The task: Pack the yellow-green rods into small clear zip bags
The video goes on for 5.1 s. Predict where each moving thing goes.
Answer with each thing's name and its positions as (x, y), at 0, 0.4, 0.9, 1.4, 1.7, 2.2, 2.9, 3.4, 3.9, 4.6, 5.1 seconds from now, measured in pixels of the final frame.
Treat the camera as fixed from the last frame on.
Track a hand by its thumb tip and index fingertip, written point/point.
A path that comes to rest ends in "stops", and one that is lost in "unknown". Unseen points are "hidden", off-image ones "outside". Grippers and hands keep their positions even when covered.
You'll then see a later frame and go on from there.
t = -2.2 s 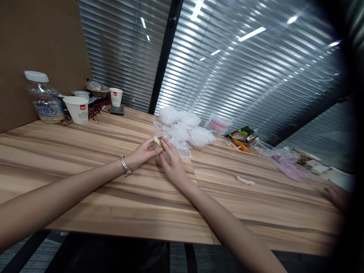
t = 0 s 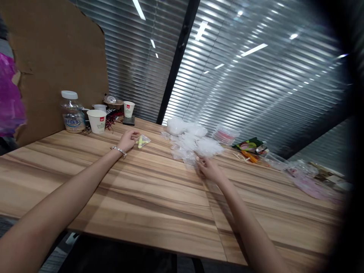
small clear zip bag: (191, 165) (188, 166) (172, 167) (157, 154) (161, 157) (155, 155) (156, 151) (157, 153) (156, 154) (158, 158) (157, 157)
short pale cream rod: hidden hidden hidden hidden (182, 156) (172, 153) (164, 150) (168, 153) (163, 153) stops
right hand: (201, 163)/(201, 158) (194, 166)/(195, 157) (179, 167)/(179, 159) (160, 154)/(161, 148) (164, 156)/(165, 149) (170, 154)/(167, 150) (166, 156)/(163, 153) (166, 156)/(169, 152) (166, 155)/(169, 153) (168, 154)/(170, 153) (167, 154)/(167, 155)

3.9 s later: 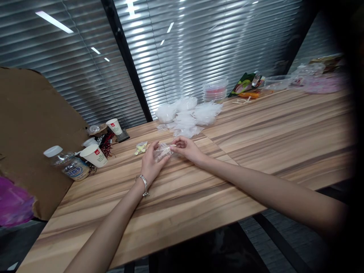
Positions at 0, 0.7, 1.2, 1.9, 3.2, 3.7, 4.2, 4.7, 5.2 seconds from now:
left hand: (169, 156)/(160, 142) (173, 162)/(166, 143) (171, 159)/(167, 145) (170, 159)/(168, 146) (168, 157)/(165, 144) (164, 157)/(163, 144) (165, 153)/(162, 141) (166, 154)/(168, 151) (166, 155)/(168, 153)
right hand: (172, 148)/(174, 144) (174, 146)/(175, 144) (173, 146)/(174, 148) (173, 147)/(172, 147) (173, 150)/(170, 147) (174, 145)/(174, 145) (173, 146)/(173, 145) (171, 148)/(168, 149) (171, 153)/(168, 150)

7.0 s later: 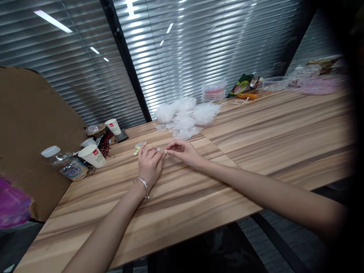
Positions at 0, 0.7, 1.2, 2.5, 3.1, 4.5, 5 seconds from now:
small clear zip bag: (160, 151) (160, 151) (161, 151) (158, 155) (160, 155) (166, 150) (172, 152)
short pale cream rod: (166, 152) (165, 153) (161, 147) (151, 155) (156, 156) (154, 155) (160, 154)
left hand: (164, 156)/(166, 152) (164, 156)/(166, 153) (162, 152)/(161, 148) (150, 148)/(150, 147) (153, 149)/(152, 145) (157, 150)/(155, 147) (162, 153)/(159, 151)
right hand: (168, 152)/(167, 150) (168, 154)/(167, 152) (169, 150)/(167, 148) (168, 164)/(163, 153) (166, 160)/(161, 153) (171, 145)/(163, 140) (168, 160)/(163, 140)

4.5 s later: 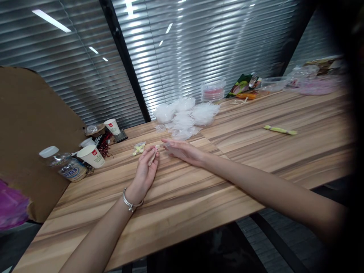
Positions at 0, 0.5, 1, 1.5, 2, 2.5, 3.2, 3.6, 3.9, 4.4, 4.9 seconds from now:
small clear zip bag: (165, 150) (171, 152) (172, 151) (170, 151) (171, 150) (170, 153) (171, 152) (171, 153) (171, 153) (171, 149) (171, 155)
short pale cream rod: (154, 155) (159, 154) (162, 153) (166, 153) (168, 152) (166, 152) (167, 152) (168, 153) (169, 153) (171, 151) (171, 155)
left hand: (156, 150)/(154, 147) (161, 153)/(159, 151) (164, 153)/(158, 149) (163, 152)/(162, 153) (167, 156)/(166, 151) (164, 154)/(161, 153) (163, 153)/(161, 153) (165, 155)/(163, 153) (166, 156)/(164, 154) (168, 155)/(168, 152) (165, 154)/(165, 154)
right hand: (171, 145)/(162, 140) (168, 159)/(162, 140) (167, 159)/(162, 141) (167, 159)/(163, 141) (168, 157)/(164, 139) (167, 161)/(162, 142) (167, 160)/(163, 139) (167, 162)/(163, 141) (167, 162)/(162, 142) (167, 157)/(163, 141) (170, 144)/(167, 142)

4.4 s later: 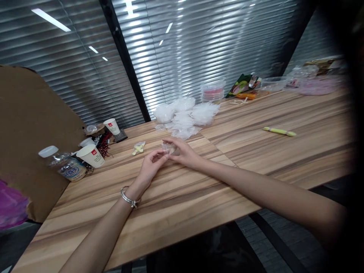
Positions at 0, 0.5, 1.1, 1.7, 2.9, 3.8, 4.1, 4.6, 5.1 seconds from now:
small clear zip bag: (170, 149) (170, 155) (168, 161) (164, 158) (168, 161) (168, 162) (169, 159) (166, 160) (167, 162)
short pale cream rod: (170, 151) (170, 155) (169, 161) (165, 160) (169, 162) (170, 162) (171, 161) (167, 161) (168, 163)
left hand: (167, 155)/(167, 152) (164, 154)/(164, 154) (162, 154)/(163, 150) (159, 152)/(154, 146) (165, 153)/(164, 154) (166, 154)/(165, 154) (165, 153)/(166, 152) (161, 152)/(162, 152) (163, 154)/(164, 154)
right hand: (167, 157)/(163, 141) (170, 144)/(167, 142) (167, 151)/(167, 151) (167, 151)/(168, 151) (166, 153)/(167, 155) (166, 153)/(167, 155) (166, 151)/(168, 153) (167, 150)/(169, 152) (166, 153)/(167, 155)

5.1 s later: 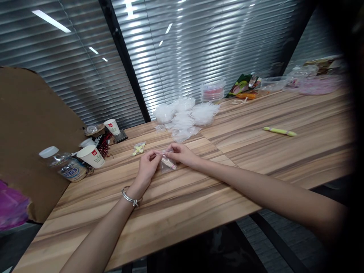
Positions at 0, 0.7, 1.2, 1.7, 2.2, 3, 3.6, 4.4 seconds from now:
small clear zip bag: (167, 162) (168, 159) (166, 160) (167, 162) (167, 159) (166, 152) (166, 148) (167, 149)
short pale cream rod: (168, 163) (169, 161) (168, 162) (168, 163) (168, 161) (168, 155) (167, 152) (167, 151)
right hand: (166, 154)/(168, 155) (167, 152)/(169, 153) (167, 151)/(169, 153) (166, 153)/(168, 156) (167, 149)/(169, 153) (170, 144)/(172, 149) (167, 150)/(168, 152) (168, 147)/(167, 151)

